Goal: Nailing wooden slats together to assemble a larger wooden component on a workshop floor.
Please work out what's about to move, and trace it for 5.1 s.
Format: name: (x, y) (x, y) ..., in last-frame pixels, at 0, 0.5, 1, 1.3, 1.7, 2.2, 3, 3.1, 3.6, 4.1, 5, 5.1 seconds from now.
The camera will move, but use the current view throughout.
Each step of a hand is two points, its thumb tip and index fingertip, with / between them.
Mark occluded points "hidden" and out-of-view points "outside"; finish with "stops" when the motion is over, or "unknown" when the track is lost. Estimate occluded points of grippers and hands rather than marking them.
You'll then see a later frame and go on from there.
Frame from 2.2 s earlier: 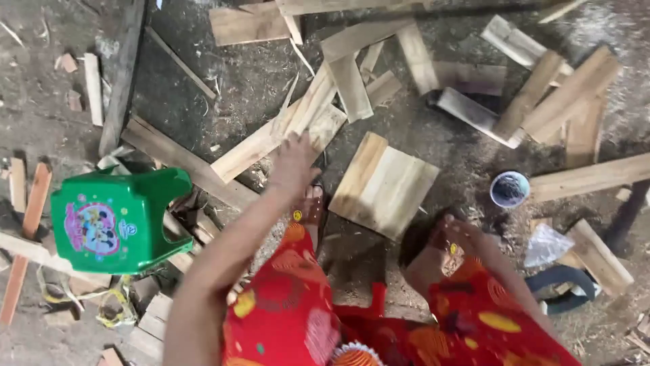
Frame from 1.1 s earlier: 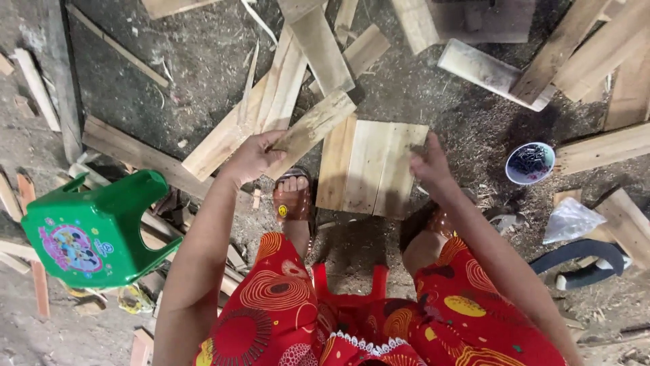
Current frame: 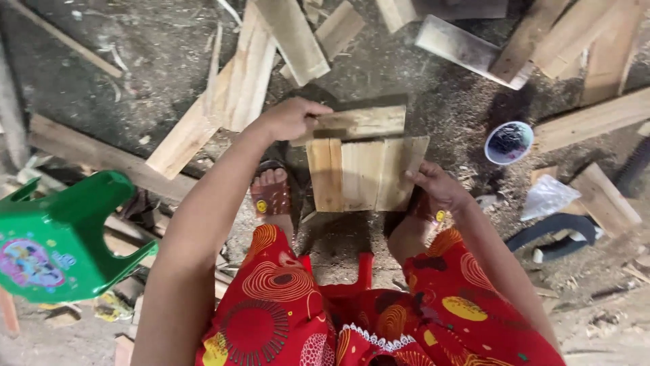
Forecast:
panel of joined wooden slats: (366, 175) (360, 160) (367, 148) (360, 176) (357, 208) (356, 193) (355, 170) (353, 168) (354, 165) (358, 164) stops
short wooden slat: (350, 124) (373, 104) (373, 104) (373, 104) (363, 113) (359, 118) (363, 126) (363, 126) hidden hidden hidden hidden
left hand: (316, 122)/(333, 110) (304, 128)/(303, 114) (317, 142)/(307, 126) (310, 170)/(310, 170) (304, 202)/(306, 202) (305, 186)/(307, 187) (319, 152)/(310, 121) (318, 150)/(309, 120) (318, 150)/(308, 116) (324, 147)/(313, 113) (325, 137)/(332, 114) (325, 138)/(332, 114)
right hand: (405, 174)/(399, 169) (400, 155)/(404, 148) (412, 139)/(419, 110) (414, 173)/(413, 147) (392, 131)/(383, 106) (389, 151)/(382, 130) (398, 182)/(403, 167) (399, 181)/(404, 166) (401, 177)/(408, 158) (405, 171)/(417, 148) (405, 159)/(413, 144) (406, 158)/(412, 144)

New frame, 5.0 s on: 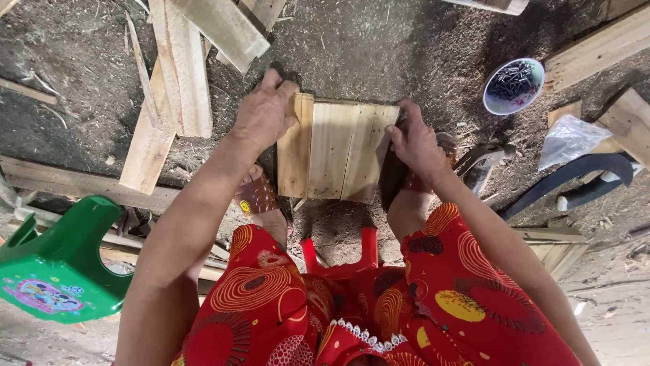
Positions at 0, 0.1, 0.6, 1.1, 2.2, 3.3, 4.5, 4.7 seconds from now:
left hand: (292, 124)/(295, 96) (293, 125)/(294, 96) (294, 122)/(296, 94) (291, 121)/(274, 101) (293, 123)/(279, 115) stops
right hand: (390, 130)/(397, 109) (391, 129)/(397, 110) (393, 128)/(396, 107) (393, 132)/(400, 113) (386, 153)/(394, 127) (391, 148)/(401, 118) (393, 147)/(405, 115) (388, 147)/(394, 118)

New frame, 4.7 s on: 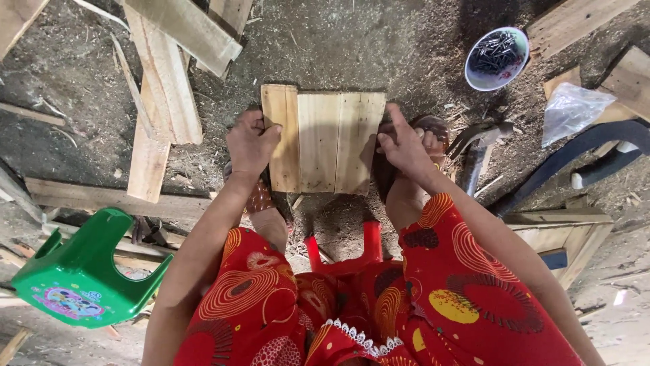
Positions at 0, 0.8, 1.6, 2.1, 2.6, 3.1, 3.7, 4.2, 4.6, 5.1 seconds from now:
left hand: (286, 130)/(266, 120) (280, 128)/(266, 116) (280, 130)/(264, 112) (283, 132)/(267, 118) (288, 177)/(276, 153) (459, 71)/(465, 69) (482, 49)/(475, 56) (495, 70)/(493, 52) (491, 65)/(494, 51) (494, 60)/(490, 59)
right hand: (377, 139)/(381, 109) (379, 135)/(386, 102) (382, 133)/(381, 106) (371, 149)/(355, 120) (366, 145)/(351, 124) (419, 158)/(416, 140) (424, 166)/(420, 150) (441, 161)/(435, 147) stops

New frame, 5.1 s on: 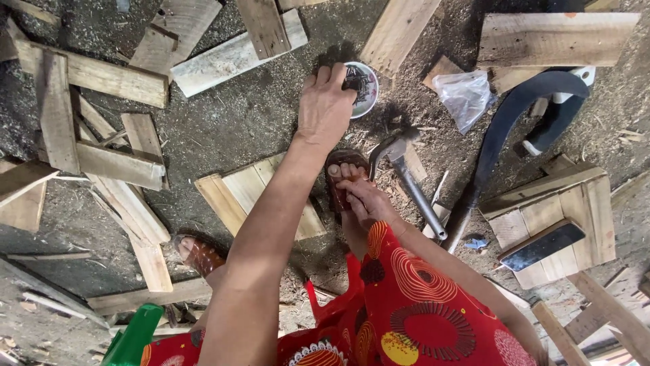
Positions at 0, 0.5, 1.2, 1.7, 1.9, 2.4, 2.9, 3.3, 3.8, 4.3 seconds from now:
small metal nail: hidden hidden hidden (355, 109) (314, 133) hidden hidden hidden hidden hidden
left hand: (351, 97)/(346, 98) (353, 88)/(352, 81) (374, 87)/(365, 84) (354, 100)/(354, 93) (313, 142)/(313, 124) (274, 190)/(272, 185) (204, 216)/(207, 214) (210, 210)/(210, 211) (217, 210)/(217, 209) (217, 209)/(217, 209)
right hand: (351, 194)/(340, 186) (354, 194)/(342, 185) (353, 195)/(343, 181) (362, 192)/(349, 179) (402, 184)/(400, 167) (402, 188)/(411, 175) (406, 174)/(418, 159) (312, 178)/(306, 163) (313, 188)/(311, 166) (317, 187)/(310, 163)

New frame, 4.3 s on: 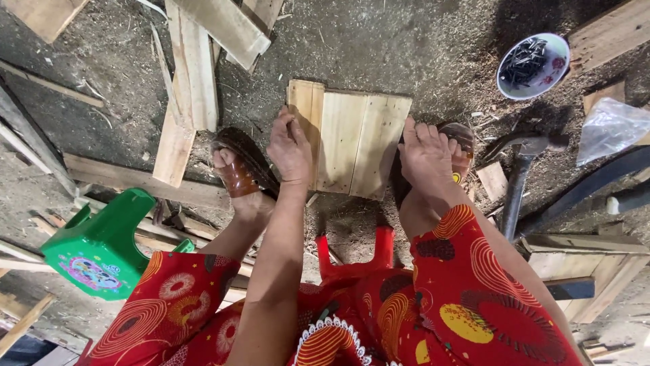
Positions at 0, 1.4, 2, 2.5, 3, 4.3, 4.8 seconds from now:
claw hammer: (517, 183) (522, 180) (517, 179) (470, 173) (429, 156) (436, 164) (442, 161)
left hand: (294, 121)/(294, 121) (403, 109)/(407, 107) (399, 109)/(400, 110) (400, 111)/(402, 113) (399, 114)/(401, 114) (406, 119)/(387, 84) (402, 116)/(388, 84)
right hand: (398, 148)/(408, 120) (514, 188)/(530, 162) (504, 186)/(524, 173) (455, 187)/(472, 165) (421, 172)/(430, 136) (430, 176)/(439, 143) (442, 169)/(446, 145)

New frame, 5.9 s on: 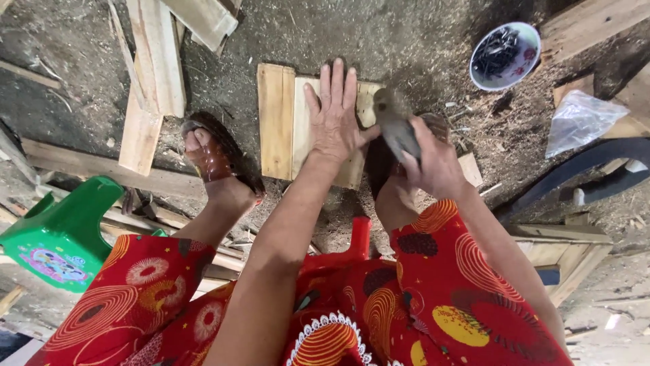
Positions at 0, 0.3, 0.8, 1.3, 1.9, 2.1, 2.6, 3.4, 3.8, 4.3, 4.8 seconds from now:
claw hammer: (404, 142) (403, 150) (430, 155) (421, 152) (421, 173) (431, 142) (421, 142) (434, 143) (425, 150) (423, 155) (426, 169)
left hand: (387, 127)/(350, 67) (385, 127)/(351, 66) (381, 101)/(351, 69) (319, 124)/(346, 75) (356, 124)/(350, 75) (319, 106)/(278, 77) (297, 95)/(273, 77) (385, 105)/(367, 82) (393, 110)/(362, 72) (340, 108)/(350, 79) (350, 115)/(349, 80)
right hand: (405, 146)/(406, 121) (407, 154)/(406, 122) (436, 162)/(440, 139) (405, 146)/(395, 124) (406, 173)/(400, 148) (410, 156)/(424, 119) (407, 144)/(413, 117) (424, 146)/(426, 116) (416, 154)/(411, 141) (403, 163)/(387, 132) (410, 167)/(391, 145)

